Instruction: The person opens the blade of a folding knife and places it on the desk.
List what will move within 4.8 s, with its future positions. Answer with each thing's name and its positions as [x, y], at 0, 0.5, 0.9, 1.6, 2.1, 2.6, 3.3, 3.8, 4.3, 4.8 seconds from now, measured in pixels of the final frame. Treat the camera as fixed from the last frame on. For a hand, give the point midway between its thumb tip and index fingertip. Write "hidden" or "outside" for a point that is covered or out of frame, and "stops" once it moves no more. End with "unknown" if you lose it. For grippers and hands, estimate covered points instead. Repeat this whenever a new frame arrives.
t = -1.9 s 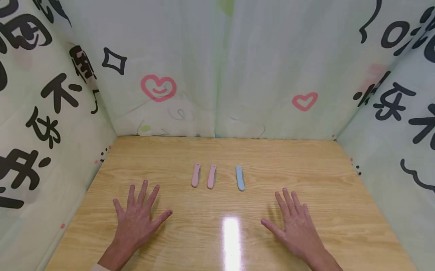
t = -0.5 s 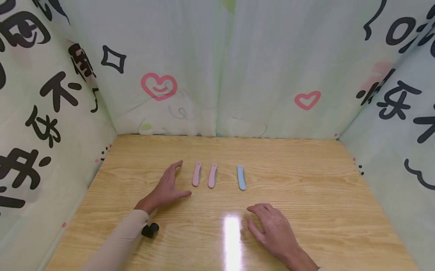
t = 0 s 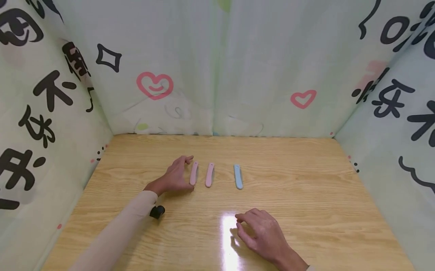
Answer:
pink folding knife: [194, 174] [194, 173] [191, 172] [195, 176] [203, 184] [211, 199] [214, 210] [217, 211] stops
left hand: [199, 173] [201, 173] [200, 170] [204, 175] [211, 182] [219, 197] [223, 201] [226, 200] [227, 196] [226, 196]
right hand: [242, 219] [237, 220] [234, 220] [231, 213] [229, 207] [224, 206] [223, 207] [226, 204] stops

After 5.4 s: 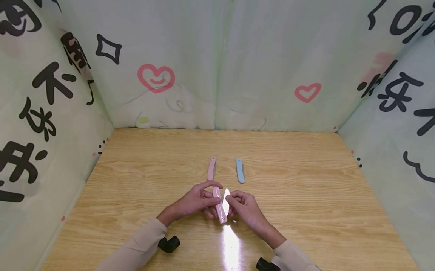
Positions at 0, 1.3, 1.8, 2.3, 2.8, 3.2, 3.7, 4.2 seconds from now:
pink folding knife: [220, 207] [221, 211] [222, 215] [222, 213] [222, 210] [221, 208] [219, 204] [212, 186]
left hand: [227, 193] [219, 208] [220, 214] [219, 214] [221, 214] [220, 212] [217, 206] [212, 193]
right hand: [231, 197] [239, 196] [240, 195] [242, 193] [244, 191] stops

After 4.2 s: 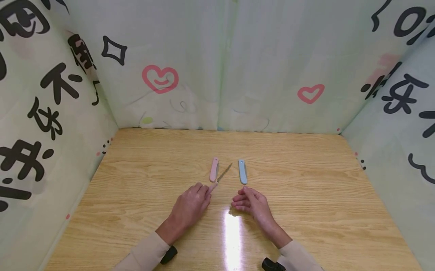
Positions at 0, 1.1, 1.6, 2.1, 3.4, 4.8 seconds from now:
pink folding knife: [214, 186] [200, 165] [199, 166] hidden [196, 172] [196, 172]
pink folding knife: [214, 169] [214, 169] [214, 169] [214, 169] [214, 173] [226, 193]
left hand: [214, 193] [205, 172] [203, 169] [222, 170] [224, 169] [234, 190]
right hand: [246, 189] [242, 195] [241, 197] [240, 199] [237, 198] [237, 192]

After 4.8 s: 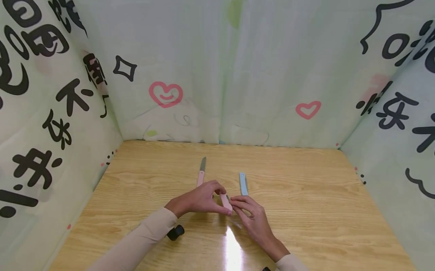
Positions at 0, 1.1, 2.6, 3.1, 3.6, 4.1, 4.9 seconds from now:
pink folding knife: [226, 203] [230, 214] stops
left hand: [234, 201] [240, 196] [233, 197] [233, 199] [231, 205] [227, 205] [225, 213]
right hand: [237, 203] [239, 204] [237, 204] [240, 202] [240, 202] [242, 201] [248, 196]

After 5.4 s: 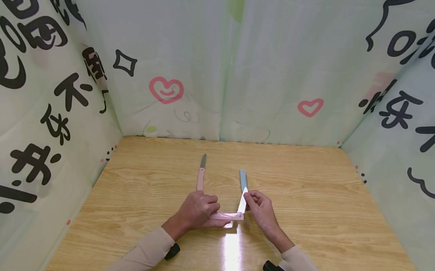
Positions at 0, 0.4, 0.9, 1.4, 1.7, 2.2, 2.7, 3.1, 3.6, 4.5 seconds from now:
pink folding knife: [229, 216] [230, 214] [230, 210] [230, 207] [228, 209] [224, 194] [222, 176] stops
left hand: [225, 215] [226, 217] [226, 215] [227, 213] [226, 211] [228, 203] [227, 180] stops
right hand: [248, 193] [251, 191] [253, 190] [257, 189] [253, 191] [254, 191] [246, 201] [243, 205] stops

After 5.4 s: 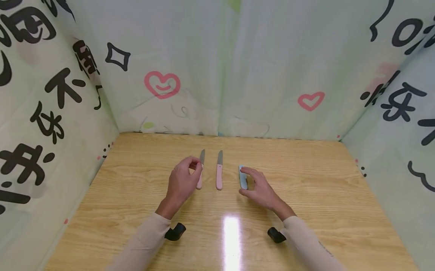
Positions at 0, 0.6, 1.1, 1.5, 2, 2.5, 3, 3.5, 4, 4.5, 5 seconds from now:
blue folding knife: [243, 178] [243, 178] [242, 181] [236, 205] [232, 211] [231, 214] [229, 216] stops
left hand: [208, 163] [216, 184] [226, 191] [241, 203] [243, 202] [241, 198] [241, 200] [241, 194] [239, 198] [237, 197] [234, 195]
right hand: [246, 178] [246, 176] [245, 178] [240, 196] [240, 200] [240, 204] [238, 211] [238, 207] [237, 208] [238, 206] [240, 204]

